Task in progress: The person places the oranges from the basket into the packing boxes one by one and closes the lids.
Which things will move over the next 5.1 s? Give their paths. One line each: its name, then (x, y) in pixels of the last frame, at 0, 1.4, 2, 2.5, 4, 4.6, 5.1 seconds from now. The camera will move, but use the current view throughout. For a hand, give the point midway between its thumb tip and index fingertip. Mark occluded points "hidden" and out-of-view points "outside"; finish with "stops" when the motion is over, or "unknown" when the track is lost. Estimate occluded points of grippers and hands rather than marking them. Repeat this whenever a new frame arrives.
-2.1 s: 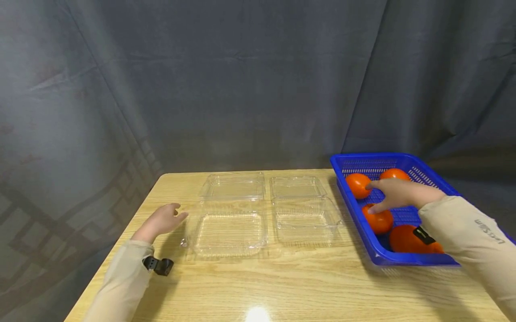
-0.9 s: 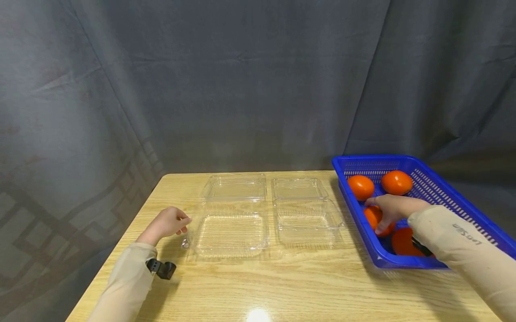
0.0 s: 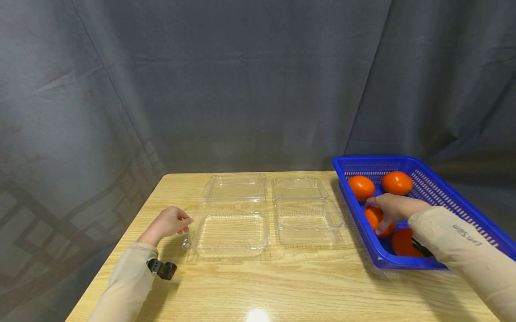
orange: (380, 221) (383, 215) (386, 212) (388, 208) (380, 197) (375, 194) (371, 194)
right hand: (376, 224) (381, 216) (384, 213) (385, 211) (378, 198) (375, 196) (370, 195)

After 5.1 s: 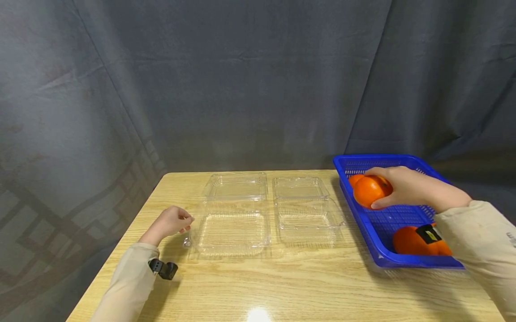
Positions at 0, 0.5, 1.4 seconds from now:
orange: (372, 192) (365, 193) (355, 194)
right hand: (371, 193) (366, 195) (355, 197)

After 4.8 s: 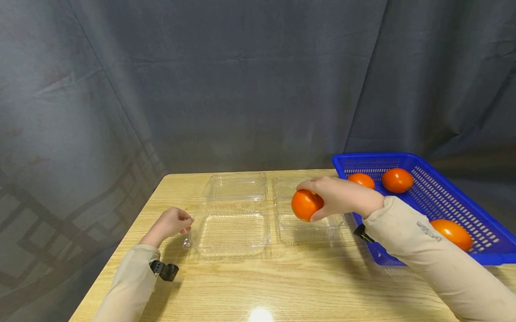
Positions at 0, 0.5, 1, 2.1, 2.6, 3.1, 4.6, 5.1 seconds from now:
orange: (307, 205) (302, 206) (297, 207) (280, 212) (271, 216) (263, 220) (251, 226) (250, 228)
right hand: (309, 207) (304, 209) (299, 210) (281, 216) (272, 222) (263, 224) (249, 229) (248, 231)

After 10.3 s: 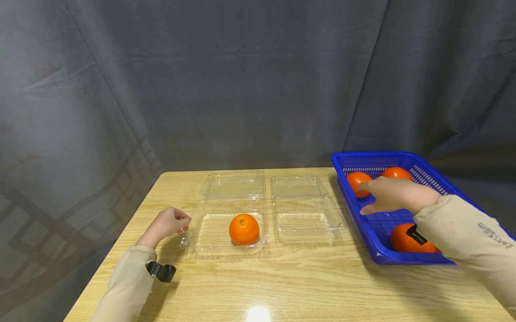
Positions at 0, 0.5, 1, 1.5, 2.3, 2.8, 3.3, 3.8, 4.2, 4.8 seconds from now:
orange: (411, 239) (411, 239) (411, 239) (412, 239) (411, 238) (406, 235) (400, 224) (396, 216) (390, 209) (388, 201)
right hand: (365, 205) (387, 220) (403, 229) (409, 235) (410, 234) (404, 230) (399, 221) (393, 216) (388, 209) (388, 201)

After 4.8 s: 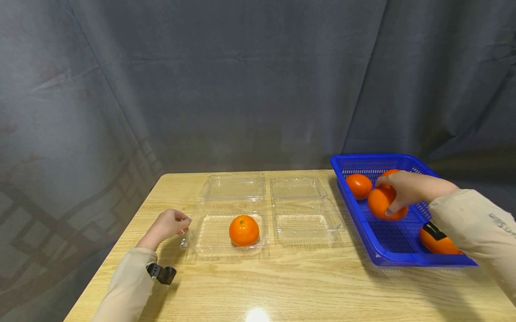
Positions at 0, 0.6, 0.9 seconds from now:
right hand: (387, 203) (383, 198) (380, 196)

